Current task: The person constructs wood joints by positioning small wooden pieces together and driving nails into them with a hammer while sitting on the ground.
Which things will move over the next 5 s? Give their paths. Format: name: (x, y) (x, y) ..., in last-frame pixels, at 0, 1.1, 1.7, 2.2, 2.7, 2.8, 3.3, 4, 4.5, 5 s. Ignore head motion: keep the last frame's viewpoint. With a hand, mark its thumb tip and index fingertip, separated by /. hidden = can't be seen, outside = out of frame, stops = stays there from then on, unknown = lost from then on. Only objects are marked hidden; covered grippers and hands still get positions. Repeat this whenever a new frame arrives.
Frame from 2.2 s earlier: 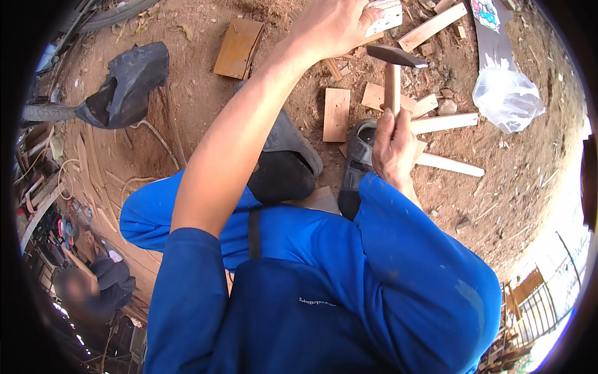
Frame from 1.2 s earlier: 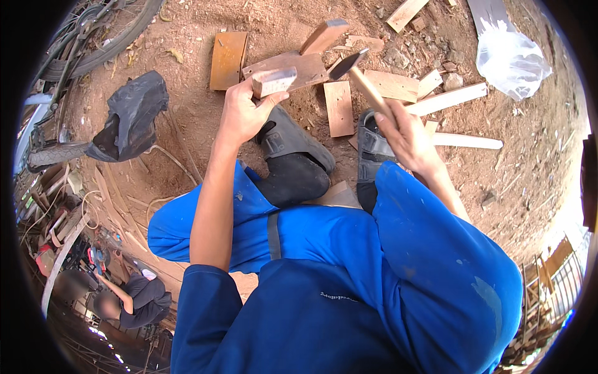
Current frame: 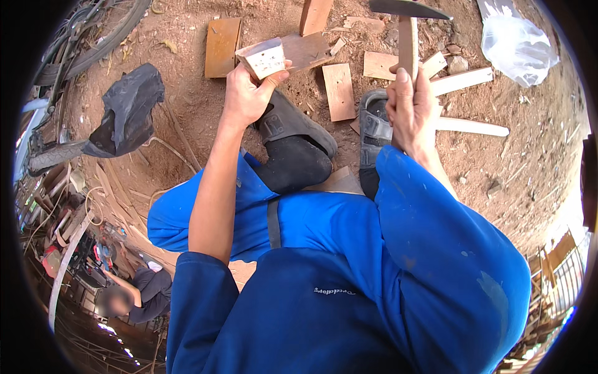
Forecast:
hammer with wooden handle: (408, 47) (393, 49) (435, 45) (361, 75) (385, 62) (425, 61) (364, 76) (401, 73) (402, 74) (366, 73)
left hand: (283, 72)/(281, 62) (289, 79)/(271, 63) (294, 77)/(273, 59) (296, 76)/(281, 58) (295, 76)/(287, 61) (296, 77)/(289, 60) (298, 79)/(292, 62) (300, 77)/(297, 65) (297, 74)/(290, 57) (294, 73)/(284, 59)
right hand: (386, 80)/(384, 84) (397, 97)/(393, 109) (407, 96)/(401, 98) (379, 109)/(380, 104) (389, 105)/(391, 104) (391, 108)/(393, 108) (378, 111)/(382, 109) (387, 119)/(388, 119) (394, 108)/(391, 111) (378, 106)/(384, 111)

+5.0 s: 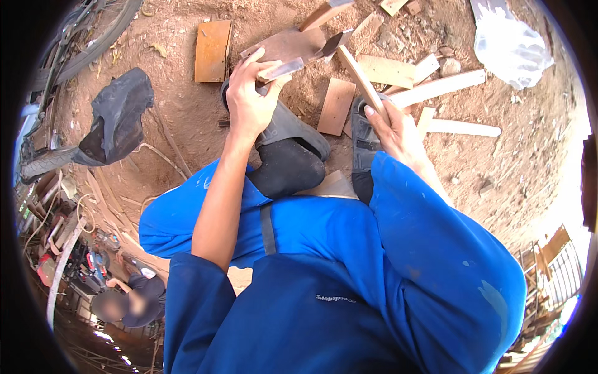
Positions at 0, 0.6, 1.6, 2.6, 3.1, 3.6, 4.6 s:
hammer with wooden handle: (359, 77) (389, 71) (399, 61) (397, 59) (396, 60) (370, 79) (403, 95)
dark wooden board with two upright legs: (291, 48) (292, 47) (306, 45) (309, 50) (310, 48) (309, 51) (302, 50)
left hand: (285, 77)/(275, 63) (287, 73)/(268, 51) (302, 71)/(291, 39) (302, 76)/(294, 44) (303, 77)/(296, 44) (298, 78)/(298, 45) (252, 18)/(263, 4)
right hand: (370, 110)/(376, 115) (399, 102)/(388, 113) (413, 83)/(407, 72) (398, 91)/(389, 94) (396, 89)/(391, 85) (381, 105)/(379, 96) (399, 128)/(409, 110)

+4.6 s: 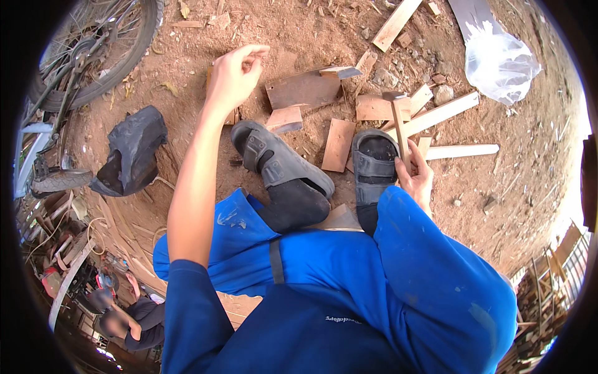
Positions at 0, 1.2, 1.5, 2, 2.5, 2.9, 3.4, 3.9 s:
hammer with wooden handle: (400, 128) (414, 127) stops
left hand: (258, 63)/(266, 49) (272, 61)/(270, 51) (268, 57)/(262, 47) (277, 59)/(275, 54) (252, 70)/(246, 57) (257, 91)/(250, 82) (237, 96)/(232, 86) (245, 89)/(243, 84)

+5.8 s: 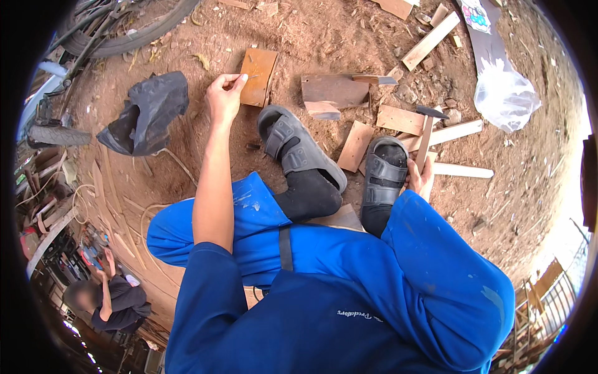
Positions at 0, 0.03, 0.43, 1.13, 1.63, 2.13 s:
hammer with wooden handle: (426, 137) (426, 138) (439, 138) (309, 100) (277, 87) (271, 75)
small metal nail: (250, 77) (252, 76) (262, 70) (266, 64) stops
left hand: (246, 74)/(241, 76) (246, 75)/(240, 77) (255, 71)/(249, 74) (261, 67)/(252, 72) stops
right hand: (412, 160)/(414, 157) (412, 160)/(414, 157) (428, 165)/(428, 163) (349, 164)/(348, 130) (293, 127)/(297, 98) (287, 118)/(292, 91)

